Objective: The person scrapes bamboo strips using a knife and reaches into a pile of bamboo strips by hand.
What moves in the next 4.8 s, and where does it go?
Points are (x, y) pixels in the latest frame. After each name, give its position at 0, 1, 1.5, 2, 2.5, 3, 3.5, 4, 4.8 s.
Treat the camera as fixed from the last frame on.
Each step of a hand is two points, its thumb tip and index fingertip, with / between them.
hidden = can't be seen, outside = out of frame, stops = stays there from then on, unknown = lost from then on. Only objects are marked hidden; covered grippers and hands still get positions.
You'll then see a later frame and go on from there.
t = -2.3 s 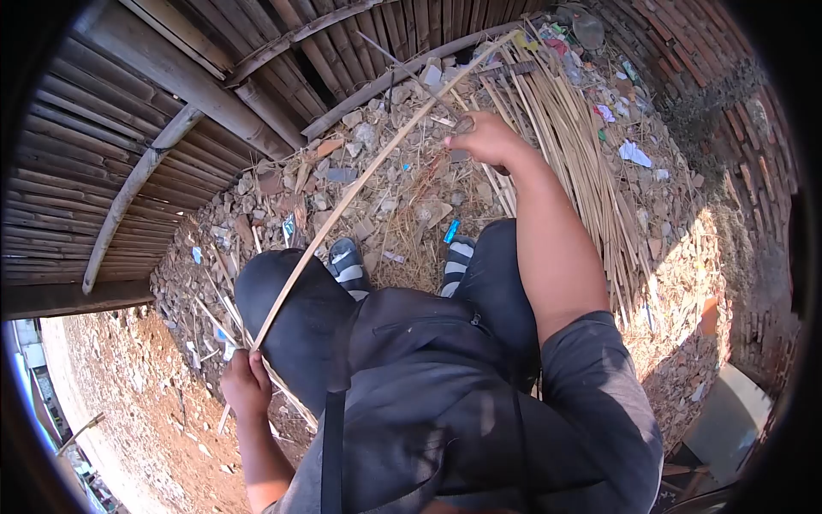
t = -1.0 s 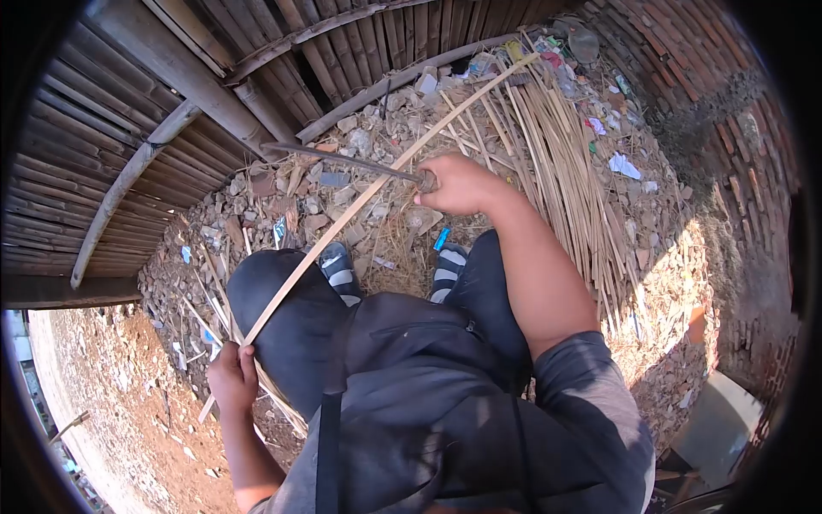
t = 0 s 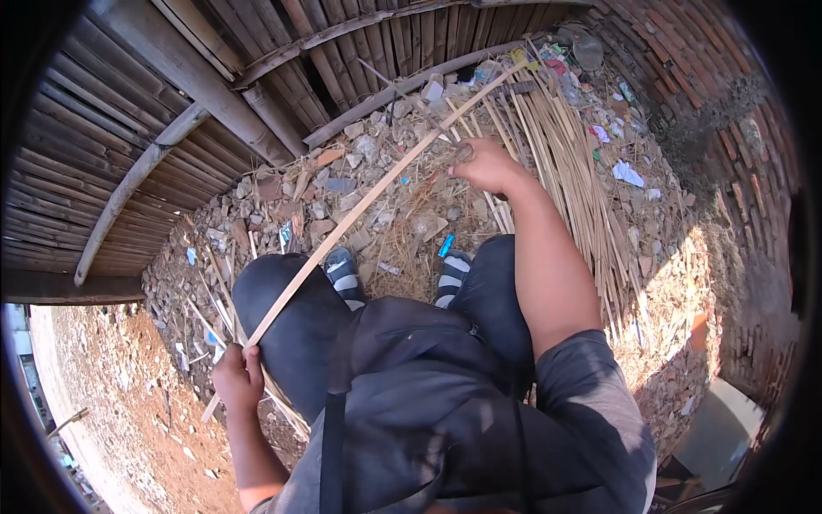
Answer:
long pale bamboo strip: (357, 209) (352, 200) (346, 198) (341, 194) (345, 196) (345, 199) (331, 203) (340, 215) (340, 213)
long knife with wooden handle: (419, 111) (436, 90) (388, 108) (357, 156) (341, 186) (350, 182) (345, 197) (339, 201) (375, 129)
right hand: (454, 170)/(459, 150) (454, 153)/(464, 135) (428, 183)/(434, 167) (416, 201)/(419, 178) (415, 217)/(413, 192) (421, 211)/(422, 182) (413, 223)/(413, 195) (410, 219)/(411, 192) (427, 183)/(434, 153)

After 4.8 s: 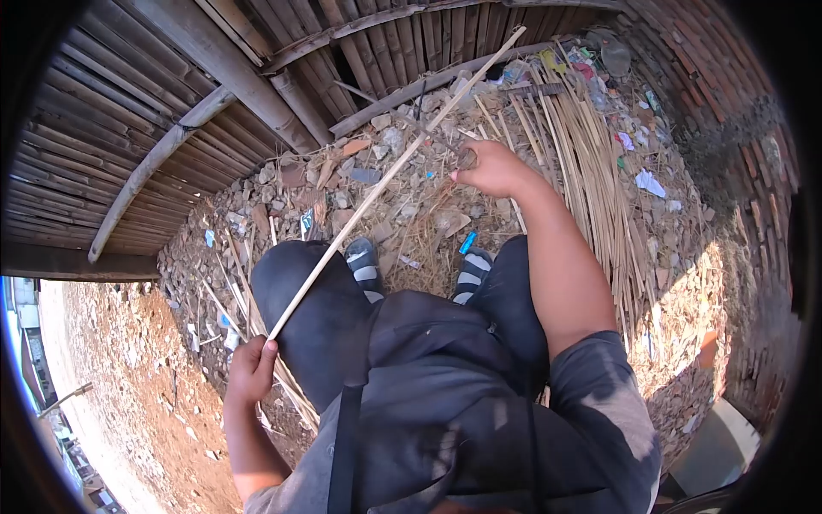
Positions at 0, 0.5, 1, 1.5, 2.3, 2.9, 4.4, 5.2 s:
long knife with wooden handle: (406, 121) (406, 124) (409, 116) (408, 113) (375, 171) (357, 192) (397, 130) (366, 165)
left hand: (274, 341)/(264, 362) (272, 340)/(265, 361) (272, 336)/(265, 357) (277, 335)/(269, 357) (278, 333)/(264, 353) (279, 331)/(264, 349) (277, 324)/(261, 344) (276, 323)/(262, 344)
right hand: (455, 179)/(463, 149) (453, 182)/(458, 156) (450, 177)/(458, 151) (445, 175)/(453, 153) (436, 206)/(438, 178) (428, 214)/(429, 193) (447, 188)/(451, 159) (435, 203)/(433, 176)

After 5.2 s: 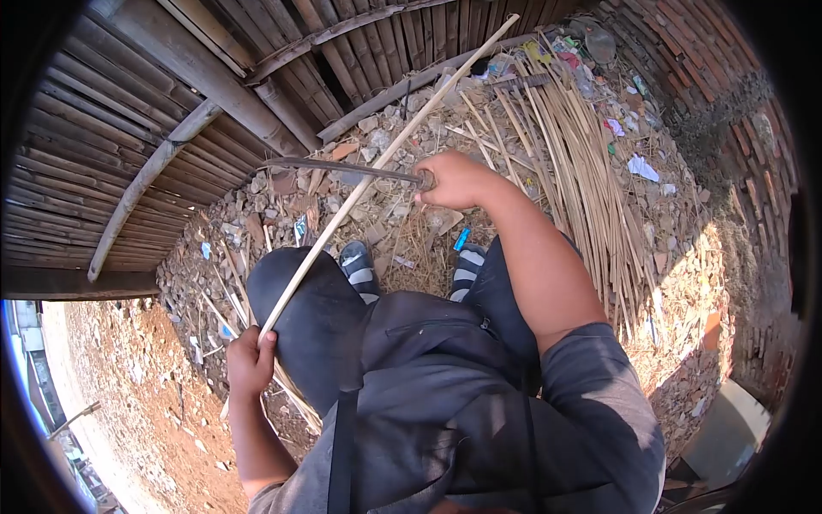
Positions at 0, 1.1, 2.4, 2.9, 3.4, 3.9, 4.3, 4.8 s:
long pale bamboo strip: (355, 195) (350, 191) (338, 205) (344, 199) (355, 202) (355, 209) (348, 198) (347, 200)
long knife with wooden handle: (352, 168) (359, 161) (356, 166) (363, 157) (360, 165) (388, 121) (370, 132) (371, 133)
left hand: (273, 330)/(261, 351) (272, 329)/(262, 349) (259, 344)/(266, 358) (264, 338)/(262, 353) (278, 350)/(270, 370) (274, 345)/(269, 365) stops
right hand: (422, 201)/(419, 174) (423, 198)/(418, 173) (423, 197)/(423, 173) (423, 197)/(422, 169) (423, 200)/(425, 175) (435, 177)/(441, 149) (424, 184)/(429, 155) (426, 186)/(428, 160)

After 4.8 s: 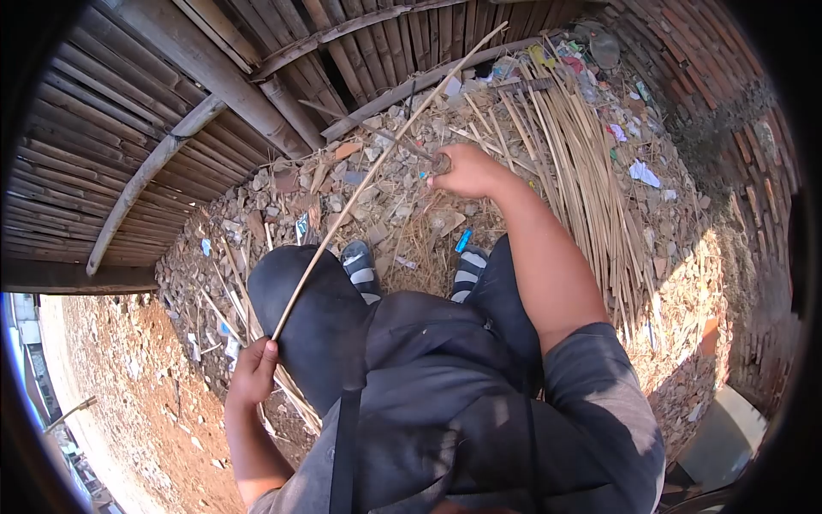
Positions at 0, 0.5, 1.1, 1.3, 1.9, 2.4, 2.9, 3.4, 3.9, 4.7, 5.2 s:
long knife with wooden handle: (378, 132) (367, 147) (375, 142) (388, 121) (393, 118) (369, 145) (368, 145) (376, 132) (376, 130) (376, 132) (371, 134)
right hand: (432, 187)/(433, 161) (428, 192)/(431, 163) (427, 189)/(429, 163) (432, 179)/(439, 150) (439, 174)/(445, 145) (429, 188)/(433, 163) stops

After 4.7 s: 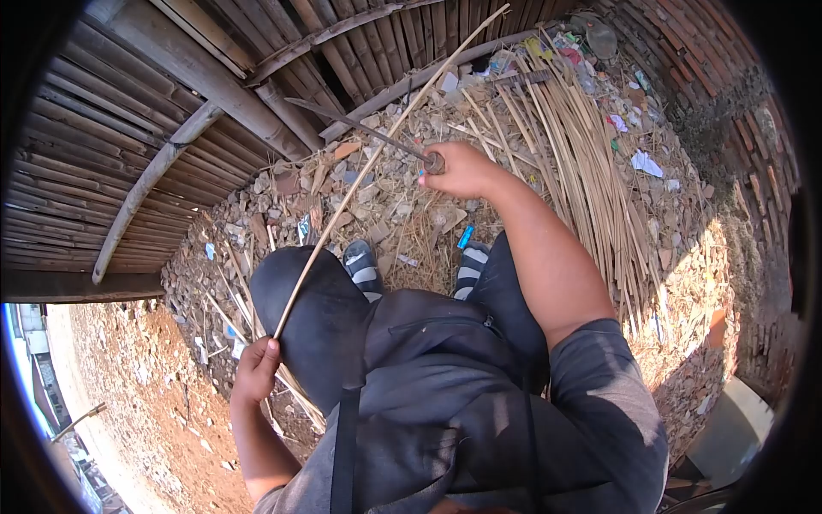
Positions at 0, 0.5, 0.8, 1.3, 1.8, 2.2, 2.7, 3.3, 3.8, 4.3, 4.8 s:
long knife with wooden handle: (370, 131) (365, 134) (388, 112) (387, 122) (369, 146) (408, 104) (402, 103) (368, 148) (392, 125) (405, 107) (383, 125)
right hand: (422, 184)/(426, 157) (422, 184)/(425, 158) (438, 163)/(441, 139) (441, 173)/(441, 154) (430, 187)/(430, 163) (445, 162)/(451, 140) (445, 165)/(451, 143) (433, 192)/(433, 163) (444, 176)/(448, 148) (449, 163)/(451, 138) (439, 174)/(440, 148)

